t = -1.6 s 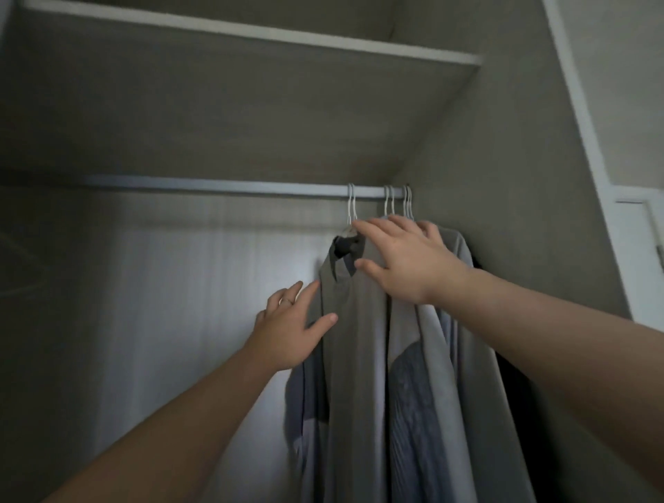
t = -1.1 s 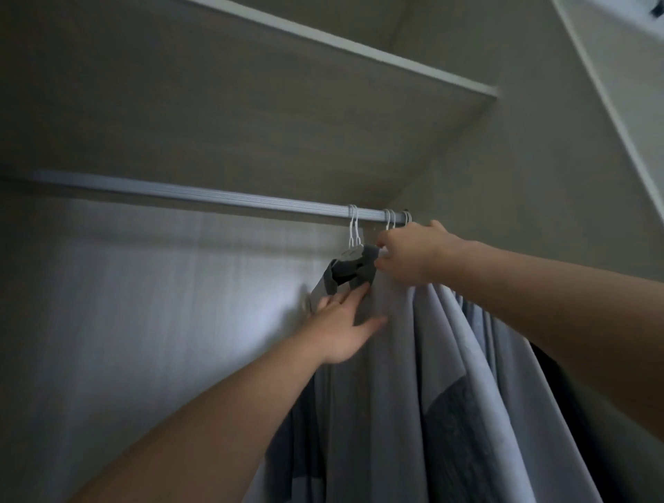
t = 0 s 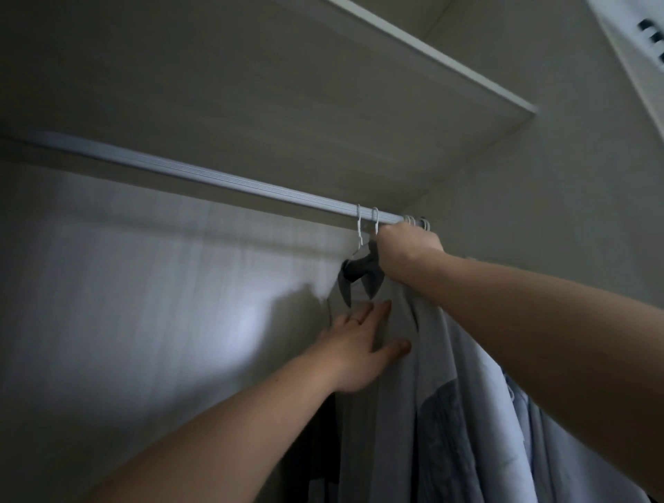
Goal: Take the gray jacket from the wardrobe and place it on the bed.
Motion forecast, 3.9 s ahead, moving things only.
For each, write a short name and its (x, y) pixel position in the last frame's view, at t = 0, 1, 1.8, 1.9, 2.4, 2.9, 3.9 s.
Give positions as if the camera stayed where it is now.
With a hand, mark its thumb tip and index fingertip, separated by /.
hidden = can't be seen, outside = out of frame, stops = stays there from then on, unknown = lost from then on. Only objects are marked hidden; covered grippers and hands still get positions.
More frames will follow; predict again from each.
gray jacket with dark collar: (407, 394) outside hidden hidden hidden hidden hidden
left hand: (405, 340)/(387, 297) (582, 218)/(535, 188) unknown
right hand: (391, 244)/(386, 239) outside unknown

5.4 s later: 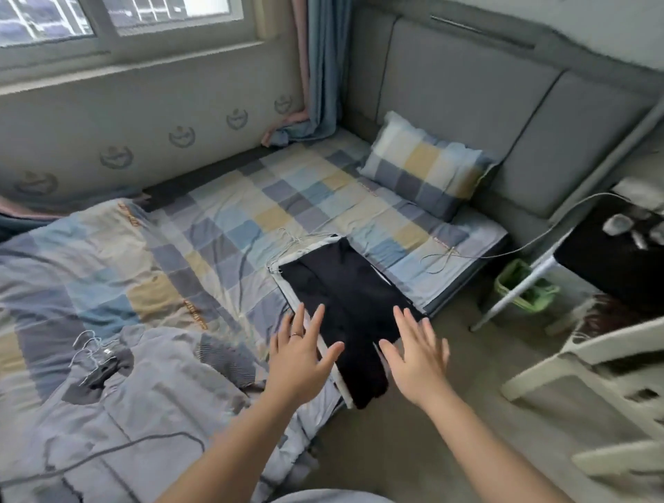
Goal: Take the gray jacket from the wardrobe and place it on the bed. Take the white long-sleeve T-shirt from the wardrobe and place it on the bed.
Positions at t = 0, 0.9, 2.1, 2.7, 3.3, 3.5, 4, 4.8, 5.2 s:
left hand: (340, 339)/(322, 302) outside unknown
right hand: (384, 336)/(397, 303) outside unknown

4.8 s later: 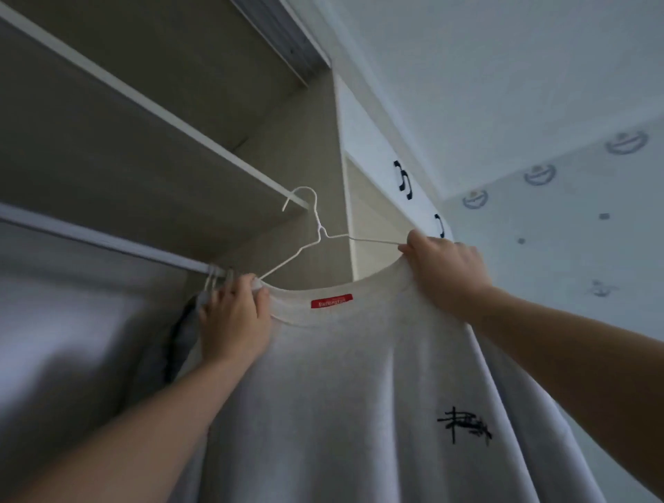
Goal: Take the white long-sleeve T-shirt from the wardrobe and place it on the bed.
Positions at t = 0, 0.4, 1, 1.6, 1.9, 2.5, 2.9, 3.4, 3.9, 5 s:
white long-sleeve T-shirt: (348, 410) outside outside outside outside hidden hidden hidden hidden hidden
left hand: (261, 288)/(253, 286) (478, 303)/(479, 324) outside outside outside unknown
right hand: (400, 243)/(417, 251) outside outside unknown

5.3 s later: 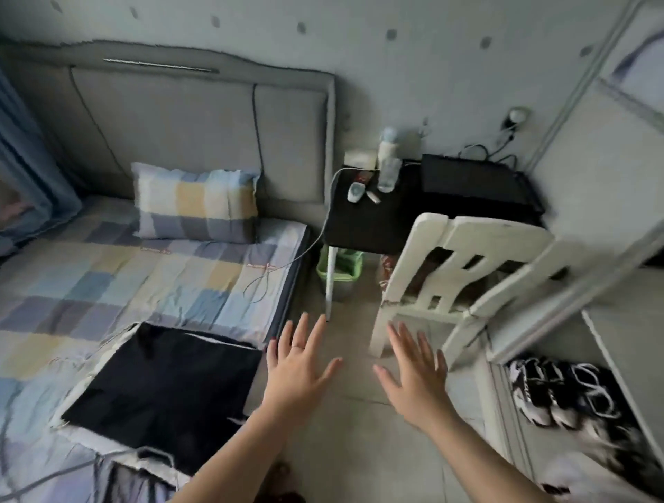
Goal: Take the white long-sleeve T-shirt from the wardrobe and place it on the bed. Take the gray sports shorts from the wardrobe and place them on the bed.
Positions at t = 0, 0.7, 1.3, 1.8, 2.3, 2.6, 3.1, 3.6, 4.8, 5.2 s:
left hand: (341, 356)/(323, 313) (617, 228)/(632, 195) outside unknown
right hand: (377, 360)/(393, 318) (652, 255)/outside unknown

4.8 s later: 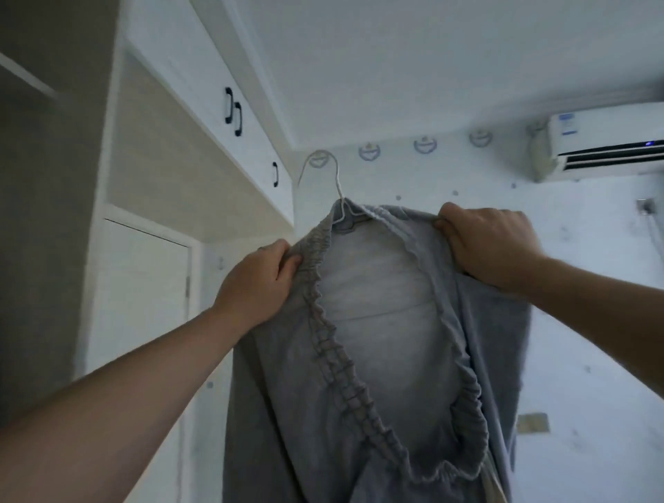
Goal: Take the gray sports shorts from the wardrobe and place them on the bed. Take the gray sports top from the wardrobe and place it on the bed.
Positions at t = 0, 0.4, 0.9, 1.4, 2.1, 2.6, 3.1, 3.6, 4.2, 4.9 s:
gray sports shorts with drawstring: (373, 368) outside outside hidden hidden hidden hidden hidden hidden hidden
left hand: (297, 253)/(287, 270) (560, 303)/(546, 323) outside unknown
right hand: (437, 219)/(447, 223) outside unknown

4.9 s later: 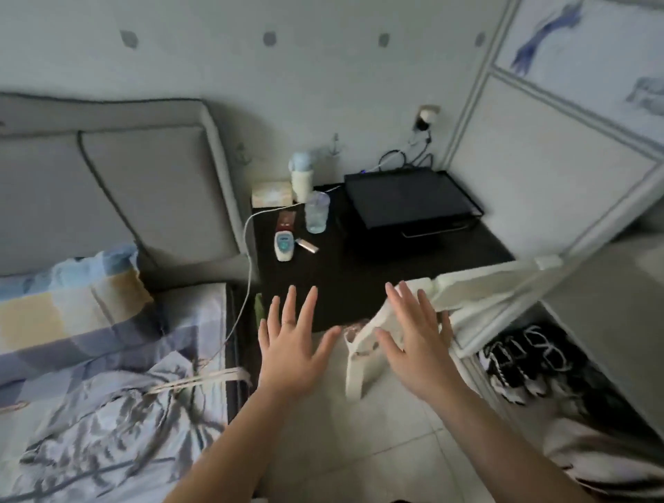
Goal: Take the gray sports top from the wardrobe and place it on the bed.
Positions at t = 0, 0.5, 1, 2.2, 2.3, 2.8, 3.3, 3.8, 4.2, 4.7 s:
left hand: (337, 324)/(313, 285) outside outside unknown
right hand: (375, 324)/(388, 281) outside outside unknown

